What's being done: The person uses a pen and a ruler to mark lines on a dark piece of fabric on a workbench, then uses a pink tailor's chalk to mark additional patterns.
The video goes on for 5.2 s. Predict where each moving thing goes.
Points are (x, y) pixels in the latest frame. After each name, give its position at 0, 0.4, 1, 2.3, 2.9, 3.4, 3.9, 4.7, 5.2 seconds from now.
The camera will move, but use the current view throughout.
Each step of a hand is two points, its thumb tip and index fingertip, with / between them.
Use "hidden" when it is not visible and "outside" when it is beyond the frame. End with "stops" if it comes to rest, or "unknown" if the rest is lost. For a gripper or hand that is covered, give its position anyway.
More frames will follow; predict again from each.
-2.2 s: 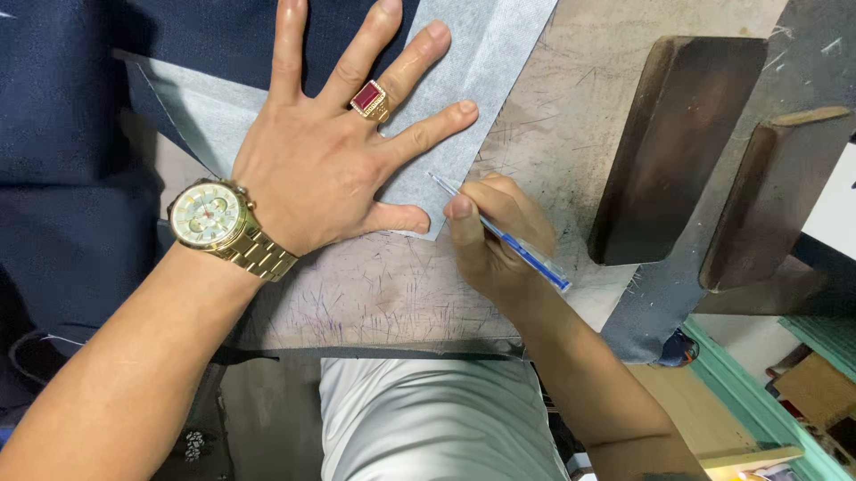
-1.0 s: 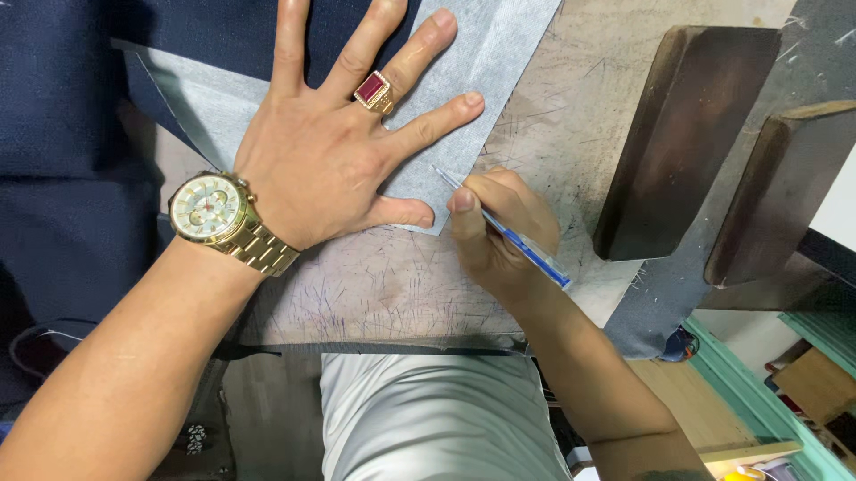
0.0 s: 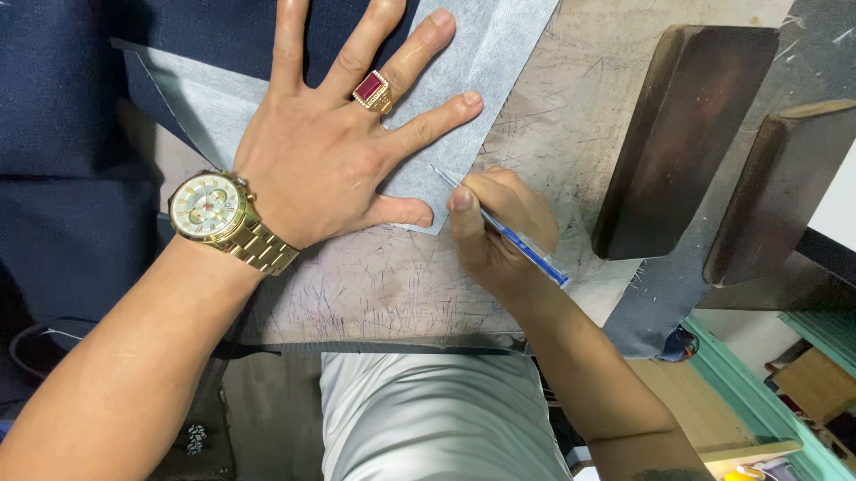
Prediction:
blue and clear ballpoint pen: (502, 227) (501, 227) (475, 210) (446, 246) (602, 220) (449, 255) (436, 245) (445, 248) (444, 247)
clear plastic ruler: hidden hidden (260, 249) (426, 155) (454, 142) (459, 154) stops
dark wooden block: (683, 140) (683, 140) (683, 140) (683, 140) (691, 242) (674, 294) stops
left hand: (441, 236)/(482, 95) (451, 236)/(482, 96) (275, 292)/(204, 275) (388, 211)/(453, 133) (411, 203)/(490, 115) (419, 200)/(499, 124) (428, 199)/(489, 116) (429, 188)/(492, 114) (432, 187)/(493, 113)
right hand: (463, 195)/(460, 195) (464, 194)/(458, 204) (427, 187)/(446, 174) (439, 218)/(451, 208) (581, 183)/(610, 184) (433, 226)/(441, 217) (395, 207)/(432, 217) (434, 219)/(435, 208) (436, 214)/(436, 208)

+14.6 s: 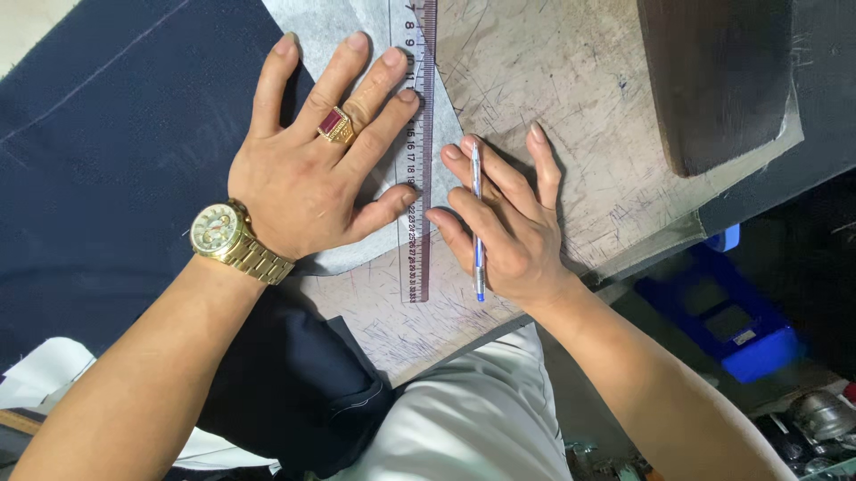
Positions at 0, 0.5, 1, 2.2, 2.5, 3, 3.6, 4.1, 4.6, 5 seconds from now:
clear plastic ruler: (417, 148) (418, 147) (417, 147) (416, 126) (418, 125) (418, 132) (418, 151) stops

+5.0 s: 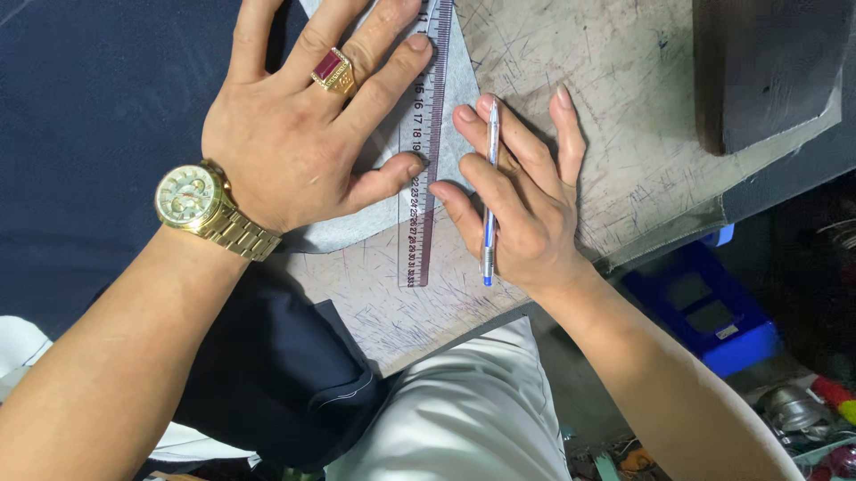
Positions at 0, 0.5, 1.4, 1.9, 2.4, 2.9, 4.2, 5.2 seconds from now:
blue and clear ballpoint pen: (491, 194) (489, 192) (490, 190) (482, 198) (464, 221) (464, 217) (497, 226) (473, 265)
clear plastic ruler: (425, 111) (425, 106) (429, 75) (426, 94) (420, 119) (425, 69) (415, 68) (414, 70)
left hand: (433, 153)/(422, 43) (429, 158)/(424, 39) (429, 154)/(426, 43) (427, 158)/(424, 47) (425, 170)/(423, 41) (417, 106)/(422, 33) (422, 154)/(420, 39) (406, 127)/(408, 56)
right hand: (432, 183)/(459, 172) (433, 181)/(460, 170) (432, 178)/(459, 172) (432, 186)/(452, 176) (413, 202)/(435, 191) (423, 200)/(437, 193) (455, 196)/(452, 192) (444, 251)/(435, 250)

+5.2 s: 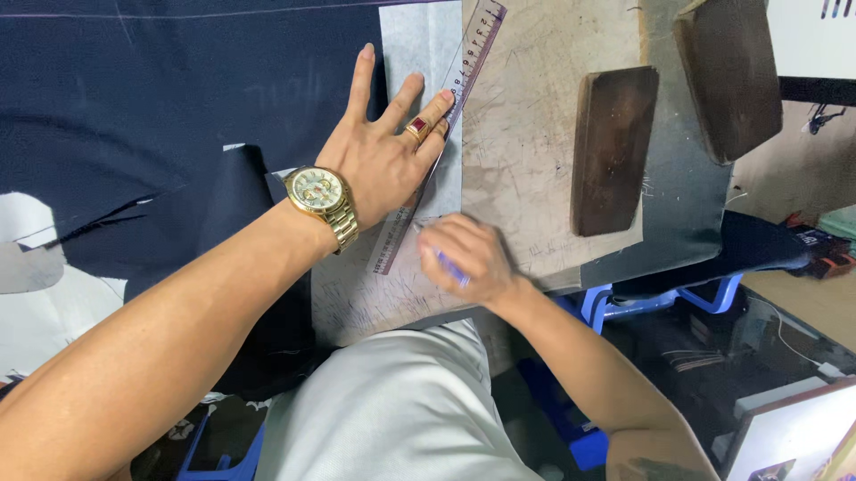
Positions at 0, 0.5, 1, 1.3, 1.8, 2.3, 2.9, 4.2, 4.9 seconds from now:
blue and clear ballpoint pen: (441, 257) (442, 264) (469, 192) (479, 245) (560, 191) stops
pink triangular tailor's chalk: hidden hidden hidden hidden hidden hidden hidden (399, 281) (438, 274)
left hand: (424, 165)/(437, 128) (424, 176)/(439, 124) (418, 192)/(444, 119) (414, 201)/(441, 118) (416, 199)/(447, 119) (422, 191)/(450, 112) outside (383, 275)/(385, 275) (405, 201)/(437, 151)
right hand: (426, 243)/(420, 242) (421, 245)/(423, 232) (450, 173)/(455, 162) (457, 252)/(471, 282) (460, 185)/(490, 156) (424, 192)/(450, 112) (429, 184)/(468, 114) (424, 174)/(453, 105) (438, 176)/(449, 101)

